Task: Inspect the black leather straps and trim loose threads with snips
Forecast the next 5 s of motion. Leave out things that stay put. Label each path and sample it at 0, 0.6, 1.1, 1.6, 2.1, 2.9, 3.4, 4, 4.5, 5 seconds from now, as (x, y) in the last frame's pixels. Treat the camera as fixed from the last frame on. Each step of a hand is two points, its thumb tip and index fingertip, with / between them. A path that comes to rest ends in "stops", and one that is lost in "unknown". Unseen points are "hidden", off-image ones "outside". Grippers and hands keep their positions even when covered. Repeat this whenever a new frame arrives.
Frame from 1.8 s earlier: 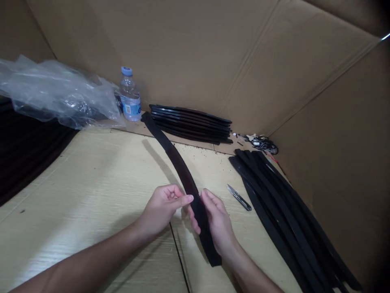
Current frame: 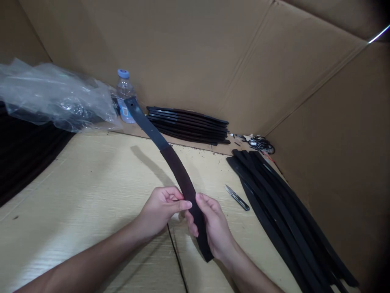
black strap with brown cord wrapping: (182, 176) (185, 184) (188, 188) (190, 194) (190, 193) (189, 181) (181, 177) (183, 180) (188, 184) (183, 173)
thin dark cord: (177, 257) (177, 253) (179, 257) (179, 257) (179, 256) (174, 248) stops
left hand: (193, 203)/(182, 204) (189, 197)/(180, 202) (190, 197)/(181, 208) (183, 189)/(187, 201) (189, 197)/(183, 208) (188, 194)/(181, 202) (190, 199)/(178, 202) (189, 193)/(178, 197) (188, 196)/(178, 201) (189, 198)/(177, 198)
right hand: (197, 194)/(191, 207) (184, 213)/(183, 207) (194, 196)/(196, 208) (195, 194)/(190, 200) (194, 195)/(193, 203) (198, 192)/(197, 205) (183, 207)/(182, 202) (193, 199)/(191, 203) (186, 209)/(196, 206) (183, 210)/(184, 193)

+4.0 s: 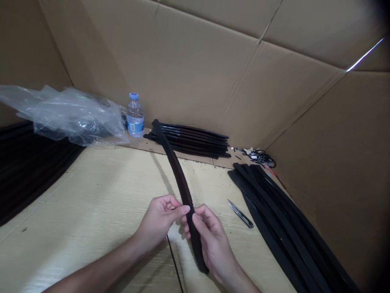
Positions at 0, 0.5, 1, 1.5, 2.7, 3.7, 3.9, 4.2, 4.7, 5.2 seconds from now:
black strap with brown cord wrapping: (185, 194) (191, 199) (185, 186) (182, 191) (183, 186) (181, 191) (186, 198) (187, 187) (186, 184) (186, 193)
left hand: (191, 208)/(180, 212) (190, 211)/(181, 215) (191, 212)/(179, 213) (192, 214)/(179, 212) (193, 215)/(185, 218) (192, 213)/(180, 211) (193, 218)/(184, 216) (194, 214)/(186, 220) (191, 208)/(181, 214) (193, 213)/(184, 218)
right hand: (195, 214)/(193, 218) (188, 223)/(198, 221) (186, 225)/(187, 207) (194, 216)/(189, 212) (188, 223)/(194, 219) (193, 216)/(191, 213) (188, 225)/(186, 221) (198, 210)/(199, 222) (199, 210)/(197, 222) (187, 226)/(189, 207)

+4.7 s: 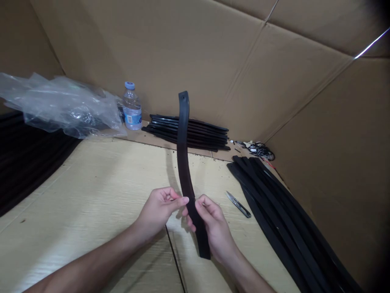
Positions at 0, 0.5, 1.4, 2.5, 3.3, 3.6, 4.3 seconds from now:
black strap with brown cord wrapping: (185, 176) (185, 184) (185, 193) (180, 206) (178, 207) (177, 207) (180, 211)
plain black strap: hidden hidden hidden (281, 224) outside (216, 249) (217, 246)
thin dark cord: (175, 258) (175, 258) (199, 289) (205, 278) outside outside (248, 277)
left hand: (190, 199)/(180, 204) (192, 203)/(183, 209) (192, 203)/(189, 192) (187, 210)/(192, 198) (185, 212)/(191, 198) (184, 214)/(187, 207) (185, 218)/(187, 213)
right hand: (197, 200)/(196, 212) (186, 216)/(188, 198) (183, 212)/(180, 210) (270, 222)/(272, 212) (212, 215)/(207, 232) (216, 195)/(217, 206) (241, 209)/(241, 201)

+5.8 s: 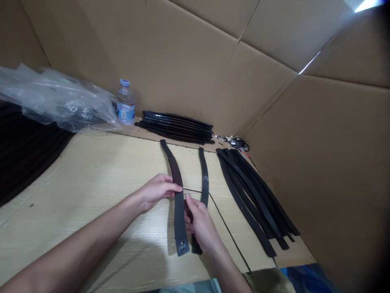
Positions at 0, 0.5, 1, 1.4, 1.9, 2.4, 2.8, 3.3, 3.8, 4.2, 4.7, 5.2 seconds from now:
black strap with brown cord wrapping: (179, 190) (179, 191) (179, 190) (179, 188) (180, 183) (181, 181) (180, 181) (181, 176) (181, 190) (171, 192) (165, 188) (160, 187)
thread snips: (188, 212) (187, 202) (192, 197) (197, 193) (204, 181) (205, 181) (205, 181) (205, 181) (209, 189) (200, 188) (198, 176) (195, 187)
thin dark cord: (227, 228) (226, 228) (225, 227) (232, 239) stops
left hand: (184, 190)/(184, 189) (184, 189)/(182, 188) (184, 189)/(183, 188) (185, 187)/(186, 185) (185, 185)/(186, 177) (185, 184)/(185, 177) (185, 184)/(184, 178) (188, 190)/(185, 178) (184, 201)/(186, 189) (182, 206)/(182, 197) (182, 201)/(180, 192) (180, 193)/(176, 188)

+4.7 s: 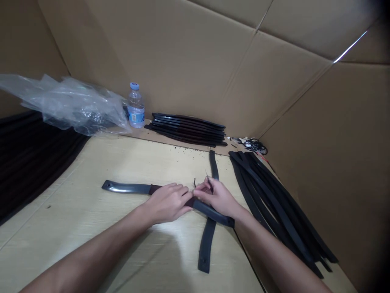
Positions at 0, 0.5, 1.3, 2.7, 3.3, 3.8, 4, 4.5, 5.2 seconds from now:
black strap with brown cord wrapping: (174, 195) (168, 193) stops
thread snips: (209, 184) (206, 196) (205, 200) (204, 198) stops
left hand: (191, 210)/(189, 199) (189, 201)/(185, 194) stops
right hand: (199, 192)/(207, 191) (204, 200)/(203, 194) (204, 204)/(202, 199) (205, 202)/(199, 191) (204, 199)/(200, 192) (203, 198)/(200, 192) (203, 197)/(199, 191) (204, 198)/(200, 191) (205, 200)/(200, 192)

